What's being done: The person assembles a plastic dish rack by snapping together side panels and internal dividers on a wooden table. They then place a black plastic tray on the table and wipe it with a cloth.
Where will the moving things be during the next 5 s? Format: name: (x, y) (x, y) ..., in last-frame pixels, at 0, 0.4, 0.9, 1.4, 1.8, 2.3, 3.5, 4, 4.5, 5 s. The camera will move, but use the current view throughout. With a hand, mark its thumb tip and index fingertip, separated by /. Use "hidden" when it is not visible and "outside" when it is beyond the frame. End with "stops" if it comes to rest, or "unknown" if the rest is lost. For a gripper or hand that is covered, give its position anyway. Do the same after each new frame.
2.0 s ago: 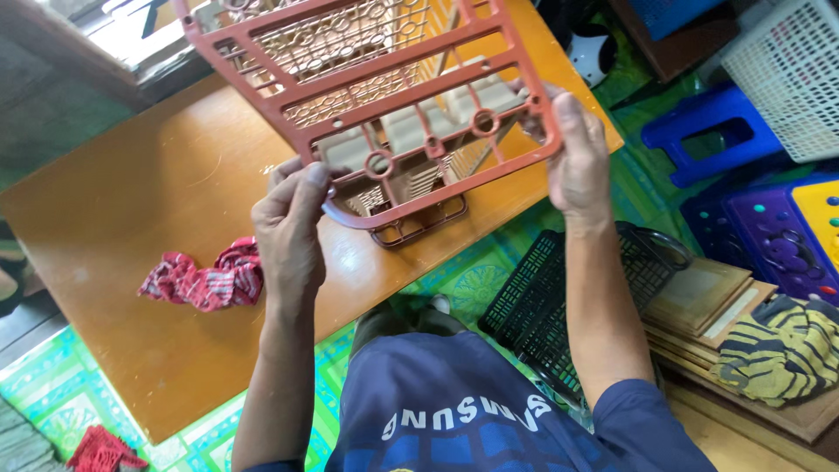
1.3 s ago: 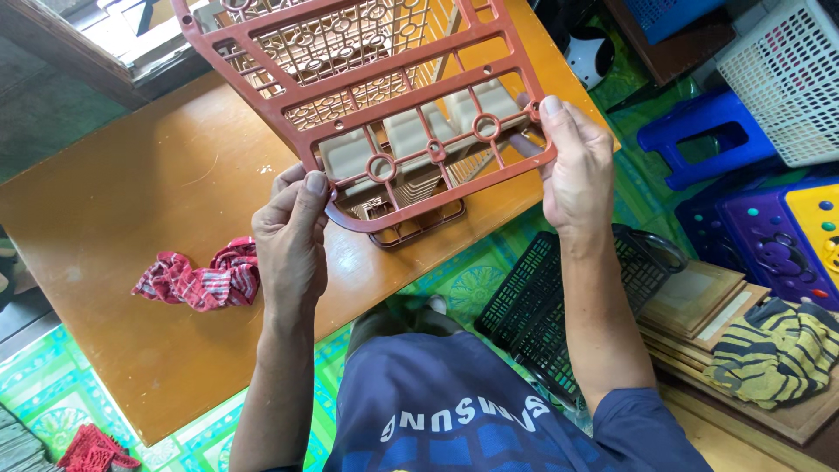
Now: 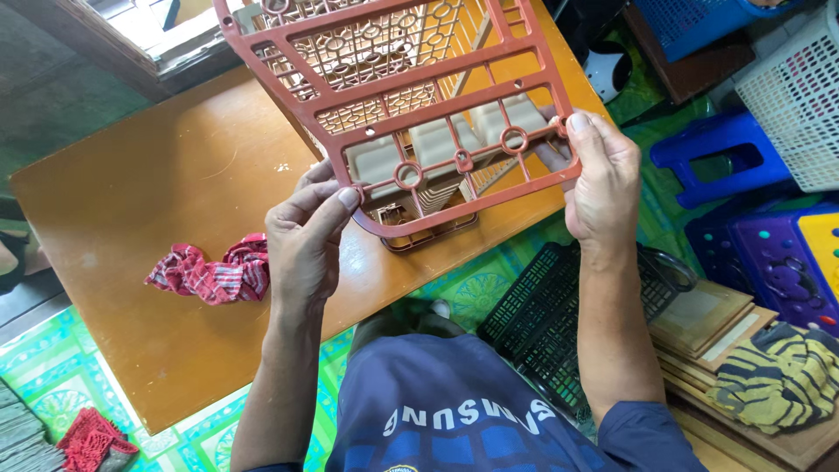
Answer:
brown and cream plastic dish rack: (397, 94) (405, 96) (408, 93) (417, 90) (410, 89) (401, 80) (410, 83) (399, 68) (393, 49) (413, 60)
left hand: (346, 198)/(355, 180) (356, 199)/(364, 184) (358, 200)/(363, 191) (367, 193)/(376, 201) (359, 195)/(372, 195) (343, 189)/(363, 193) (551, 137)/(544, 135) (542, 147)/(546, 144) (546, 155)/(544, 148) (283, 120)/(280, 109)
right hand: (578, 116)/(556, 113) (586, 123)/(562, 106) (586, 123)/(564, 122) (592, 125)/(572, 119) (586, 123)/(575, 119) (582, 139)/(568, 109) (581, 149)/(588, 120) (564, 32)/(552, 43) (561, 44)/(551, 67) (583, 48)/(567, 51)

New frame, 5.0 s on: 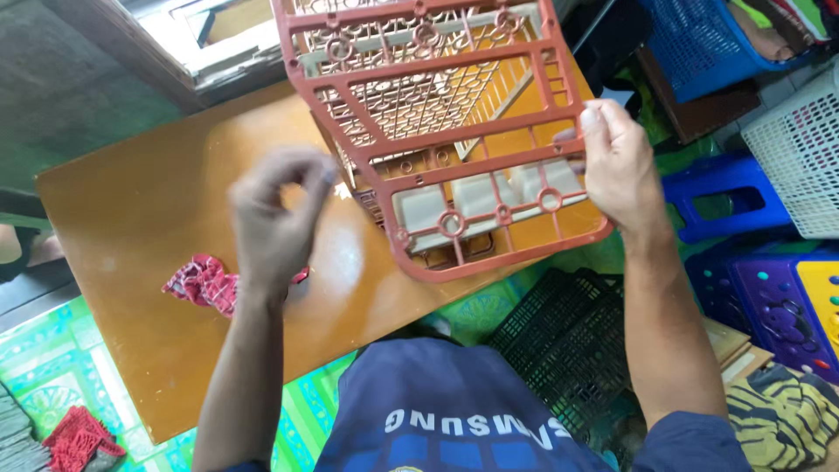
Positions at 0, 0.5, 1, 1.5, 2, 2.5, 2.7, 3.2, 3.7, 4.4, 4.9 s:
brown and cream plastic dish rack: (439, 118) (423, 117) (399, 93) (421, 106) (411, 109) (415, 117) (416, 118) (418, 119) (426, 123) (402, 127) (418, 128)
left hand: (331, 166)/(330, 157) (385, 254)/(391, 230) (331, 214)/(336, 200) (323, 110)/(309, 57) (328, 93)/(330, 72) (325, 92)/(320, 65) (327, 89)/(322, 63) (332, 58)/(345, 60) (346, 69)/(351, 75) (302, 73)/(308, 73) (305, 196)/(324, 212)
right hand: (590, 112)/(576, 114) (448, 250)/(441, 201) (410, 265)/(398, 226) (423, 92)/(411, 46) (354, 74)/(342, 36) (357, 71)/(355, 53) (363, 71)/(357, 52) (358, 69)/(352, 48) (366, 72)/(363, 59) (501, 24)/(490, 41) (491, 25)/(482, 23)

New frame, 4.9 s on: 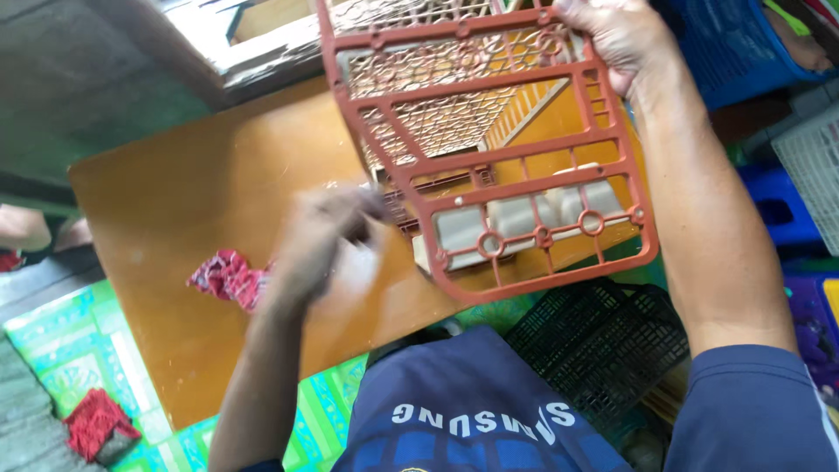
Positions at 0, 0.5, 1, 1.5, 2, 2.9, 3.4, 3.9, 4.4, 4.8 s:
brown and cream plastic dish rack: (472, 111) (461, 127) (436, 145) (442, 144) (439, 134) (440, 141) (444, 145) (444, 138) (431, 147) (427, 148)
left hand: (364, 179)/(379, 196) (418, 209)/(431, 201) (417, 239)/(430, 203) (432, 257)/(426, 182) (427, 255)/(433, 234) (423, 244)/(432, 224) (430, 216)/(423, 199) (419, 225)/(429, 185) (404, 233)/(416, 195) (400, 232)/(414, 194)
right hand: outside (534, 88)/(546, 73) (428, 282)/(424, 250) (444, 278)/(435, 247) (443, 282)/(430, 249) (443, 273)/(434, 229) (436, 278)/(423, 237) (681, 98)/(669, 126) (472, 132)/(482, 85) (503, 165)/(509, 126)

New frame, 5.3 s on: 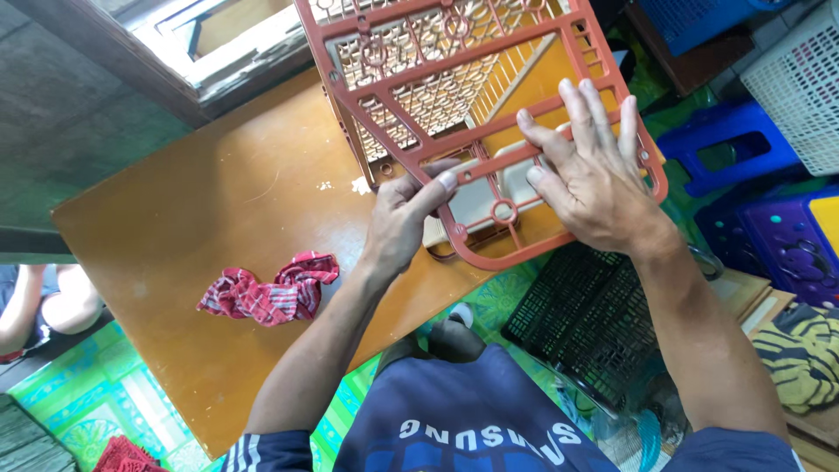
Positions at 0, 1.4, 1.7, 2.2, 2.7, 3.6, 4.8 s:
brown and cream plastic dish rack: (465, 102) (435, 87) (432, 73) (433, 69) (414, 78) (422, 71) (428, 62)
left hand: (447, 178)/(462, 166) (304, 60)/(310, 64) outside (278, 4)/(303, 27) (257, 2)/(289, 29) (375, 140)/(391, 141) (422, 186)/(420, 162)
right hand: (534, 172)/(525, 116) outside outside outside outside (557, 77)/(527, 96) (534, 148)/(575, 53)

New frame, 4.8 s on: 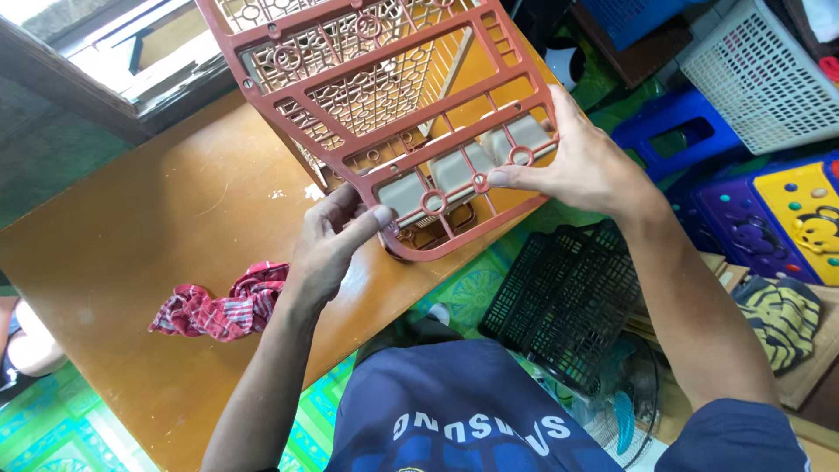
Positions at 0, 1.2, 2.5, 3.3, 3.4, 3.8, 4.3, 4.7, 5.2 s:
brown and cream plastic dish rack: (387, 98) (410, 101) (400, 93) (397, 97) (397, 95) (403, 81) (388, 71) (384, 86) (370, 90)
left hand: (388, 219)/(387, 193) (300, 82)/(229, 18) (315, 203)/(312, 186) (286, 185)/(287, 172) (296, 172)/(295, 158) (283, 169)/(290, 150) (306, 162)/(325, 149) (307, 175)/(324, 173) (325, 188)/(311, 167)
right hand: (496, 178)/(531, 83) (476, 194)/(484, 177) (552, 84)/(581, 48) (561, 74)/(573, 59) (559, 77)/(572, 62) (598, 28)/(605, 8) (550, 31)/outside (454, 173)/(468, 149) (425, 232)/(432, 196)

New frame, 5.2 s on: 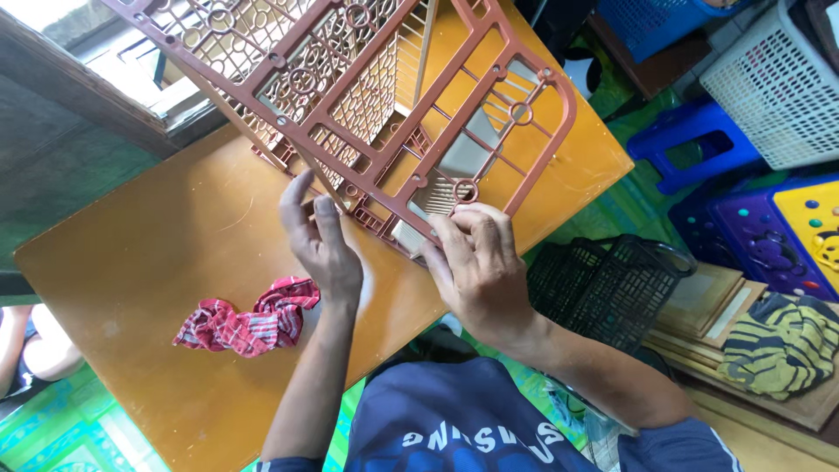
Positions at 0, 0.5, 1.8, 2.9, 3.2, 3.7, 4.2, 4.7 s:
brown and cream plastic dish rack: (367, 105) (355, 106) (461, 101) (461, 94) (460, 90) (470, 107) (464, 97) (452, 94)
left hand: (324, 202)/(311, 181) (389, 200)/(399, 189) (387, 149)/(391, 161) (370, 168)/(376, 186) (370, 168)/(383, 175) (380, 181)/(388, 192) (382, 187)/(389, 202) (372, 174)/(388, 192)
right hand: (424, 247)/(429, 212) (513, 53)/(518, 28) (560, 123)/(543, 129) (568, 111)/(546, 118) (571, 109)/(549, 121) (436, 125)/(438, 111) (401, 233)/(417, 122) (396, 236)/(409, 124)

